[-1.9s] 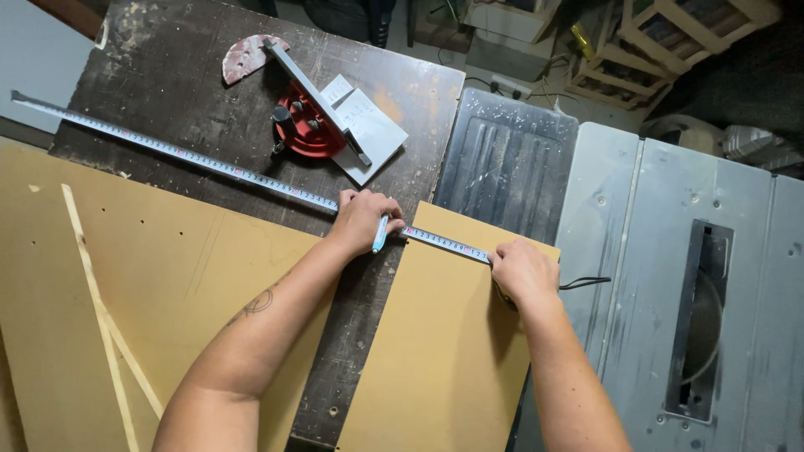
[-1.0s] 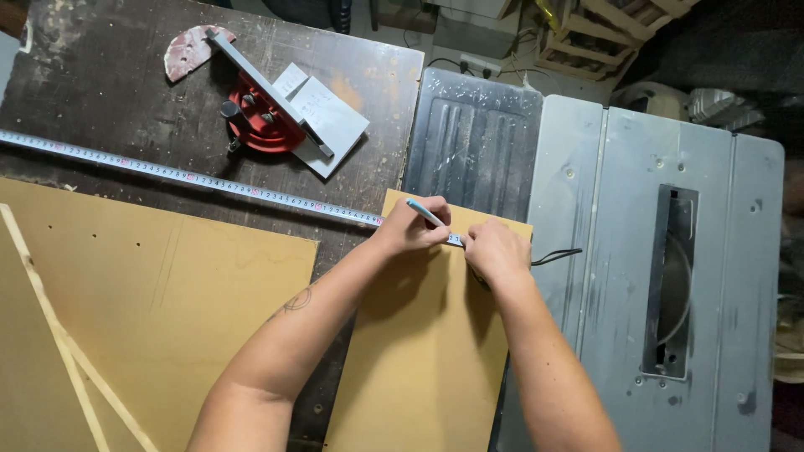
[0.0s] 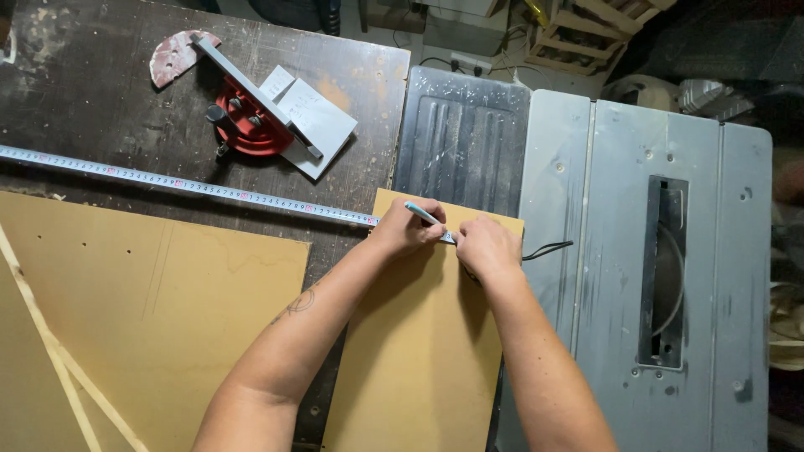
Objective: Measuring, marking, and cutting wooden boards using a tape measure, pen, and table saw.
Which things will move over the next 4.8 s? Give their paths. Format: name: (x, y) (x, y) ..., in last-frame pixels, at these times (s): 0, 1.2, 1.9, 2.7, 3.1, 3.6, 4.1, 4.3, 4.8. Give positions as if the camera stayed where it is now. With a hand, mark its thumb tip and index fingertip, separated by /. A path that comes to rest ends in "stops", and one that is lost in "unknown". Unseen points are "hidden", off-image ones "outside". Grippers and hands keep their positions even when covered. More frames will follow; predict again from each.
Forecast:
tape measure: (450, 239) (390, 344) (397, 345) (397, 346) (399, 346) (399, 346) (401, 346) (407, 345) (430, 353)
light blue pen: (425, 215) (320, 328) (321, 327) (323, 327) (323, 326) (323, 326) (323, 324) (327, 340) (401, 335)
left hand: (441, 230)/(443, 223) (326, 326)/(328, 332) (330, 328)/(328, 331) (328, 329)/(331, 332) (331, 327)/(332, 330) (330, 327)/(332, 332) (339, 323)/(334, 323) (357, 326)/(362, 299) (421, 354)/(420, 347)
right hand: (459, 233)/(462, 243) (419, 350)/(433, 359) (432, 354)/(445, 361) stops

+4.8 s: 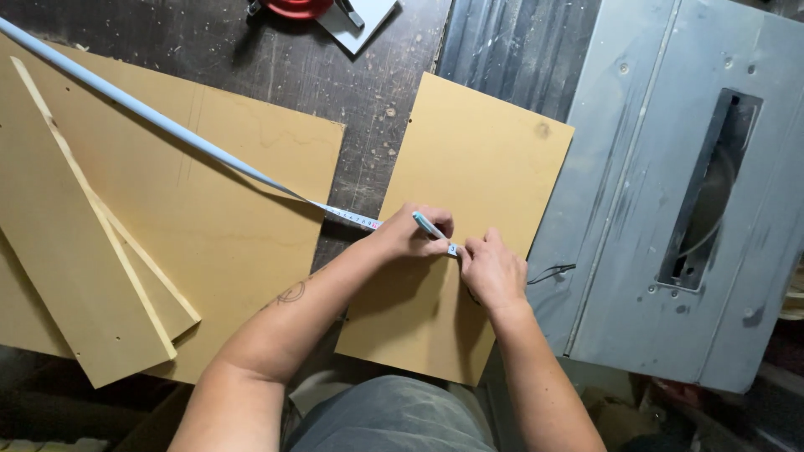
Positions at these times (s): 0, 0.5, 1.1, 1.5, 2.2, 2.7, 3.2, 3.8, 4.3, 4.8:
tape measure: (452, 251) (452, 250) (449, 248) (458, 337) (356, 321) (204, 212) (206, 219) stops
light blue pen: (428, 226) (431, 230) (421, 226) (316, 288) (108, 346) (79, 358) (233, 358) (409, 362) (407, 390) (405, 384)
narrow wooden board with holes: (63, 226) (63, 226) (63, 226) (63, 226) (71, 225) (113, 224) (334, 200) (488, 264) (485, 270) (487, 253)
left hand: (447, 246)/(446, 240) (448, 244)/(446, 239) (445, 241)/(444, 236) (348, 277)/(332, 275) (165, 312)/(97, 335) (89, 334)/(84, 341) (256, 353)/(244, 341) (436, 374)/(420, 340) (398, 386)/(424, 375) (413, 373)/(426, 363)
right hand: (459, 251)/(468, 259) (459, 250)/(468, 258) (458, 251)/(469, 262) (430, 295)/(434, 313) (326, 278)/(339, 297) (197, 218)/(219, 184) (328, 280)/(344, 253) (504, 306)/(511, 288) (487, 306)/(524, 280) (495, 287)/(541, 265)

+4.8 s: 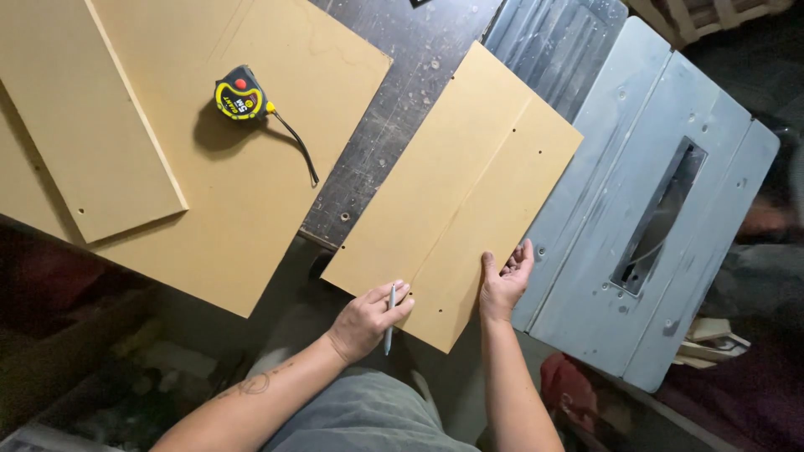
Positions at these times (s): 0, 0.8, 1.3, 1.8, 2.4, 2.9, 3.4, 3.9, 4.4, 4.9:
light blue pen: (391, 319) (383, 320) (383, 319) (384, 319) (384, 320) (385, 320) (385, 320) (386, 318) (397, 288) (399, 289)
left hand: (400, 311)/(417, 301) (402, 325)/(406, 304) (393, 306)/(402, 307) (394, 307)/(401, 307) (392, 308)/(401, 307) (394, 306)/(403, 307) (393, 307)/(402, 307) (399, 313)/(401, 308) (403, 315)/(414, 281) (404, 314)/(415, 282)
right hand: (484, 253)/(529, 241) (489, 250)/(527, 236) (489, 249)/(524, 236) (489, 248)/(524, 235) (489, 248)/(524, 233) (489, 247)/(524, 233) (489, 247)/(524, 233) (488, 246)/(524, 232) (485, 244)/(515, 230) (485, 255)/(508, 241)

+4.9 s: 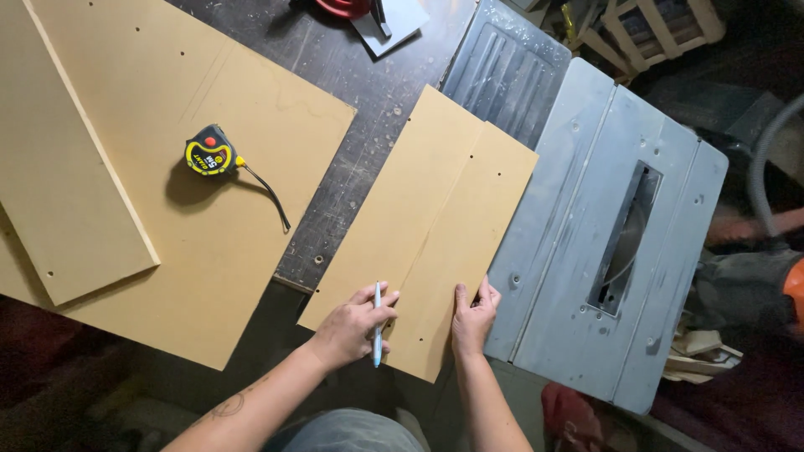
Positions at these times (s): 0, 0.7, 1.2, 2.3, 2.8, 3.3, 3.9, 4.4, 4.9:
light blue pen: (377, 325) (378, 325) (378, 326) (406, 264) (458, 141) (455, 155) (328, 389) hidden hidden
narrow wooden board with holes: (454, 251) (453, 250) (453, 252) (458, 246) (455, 247) (455, 246) (467, 240) (465, 243) (469, 252)
left hand: (384, 351)/(393, 318) (386, 351)/(395, 316) (383, 350)/(391, 321) (419, 257)/(420, 257) (471, 143)/(476, 136) (463, 157)/(467, 155) (348, 387)/(353, 380) (390, 352)/(394, 336) (413, 349)/(382, 320)
right hand: (461, 285)/(483, 270) (460, 284)/(487, 269) (461, 285)/(481, 269) (415, 311)/(448, 258) (416, 309)/(452, 257) (416, 307)/(452, 256) (420, 313)/(460, 266) (427, 342)/(442, 339) (421, 384)/(448, 354)

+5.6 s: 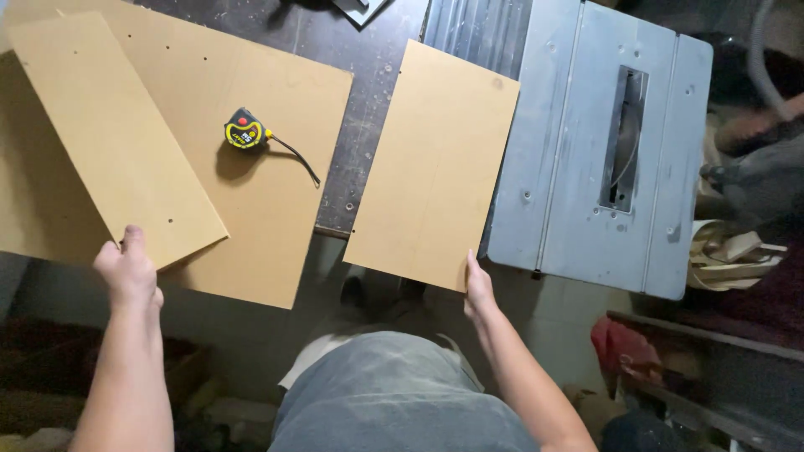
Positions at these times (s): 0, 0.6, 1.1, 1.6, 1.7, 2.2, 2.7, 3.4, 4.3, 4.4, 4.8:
wide wooden board: (435, 166) (438, 176) (442, 199) (442, 203) (445, 205) (462, 243) (540, 308) (595, 312) (598, 297) stops
narrow wooden board with holes: (119, 141) (131, 159) stops
left hand: (134, 224)/(134, 253) (239, 252)/(225, 248) (374, 315)/(356, 298) (382, 298)/(361, 278) (385, 290)/(368, 273) (407, 324)/(394, 323) (504, 412)/(470, 351) (538, 395)/(556, 369) (529, 377)/(564, 351) (531, 377)/(566, 351) (533, 367)/(563, 346)
right hand: (469, 252)/(453, 257) (480, 259)/(463, 266) (487, 279)/(469, 281) (490, 272)/(478, 277) (492, 271)/(477, 274) (508, 318)/(494, 326) (576, 382)/(563, 387) (592, 416)/(631, 374) (604, 409)/(617, 352) stops

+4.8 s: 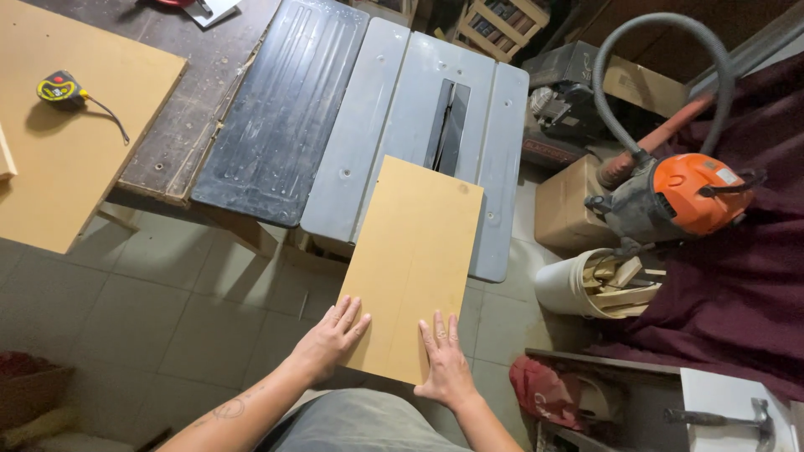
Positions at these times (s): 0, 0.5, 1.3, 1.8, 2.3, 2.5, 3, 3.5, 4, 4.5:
wide wooden board: (413, 267) (415, 265) (415, 259) (416, 254) (419, 247) (418, 245) (421, 236) (423, 230) (424, 223) (426, 213)
left hand: (340, 342)/(366, 317) (342, 344)/(371, 315) (344, 337)/(373, 308) (342, 335)/(374, 302) (340, 332)/(375, 297) (337, 333)/(376, 294) (341, 325)/(379, 287) (350, 313)/(382, 279) (355, 302)/(385, 272) (355, 294)/(387, 262)
right hand: (418, 388)/(421, 322) (422, 387)/(426, 319) (424, 380)/(427, 314) (424, 373)/(428, 308) (426, 366)/(428, 303) (428, 362)/(429, 301) (432, 352)/(431, 292) (434, 345)/(433, 284) (436, 337)/(435, 277) (438, 327)/(437, 268)

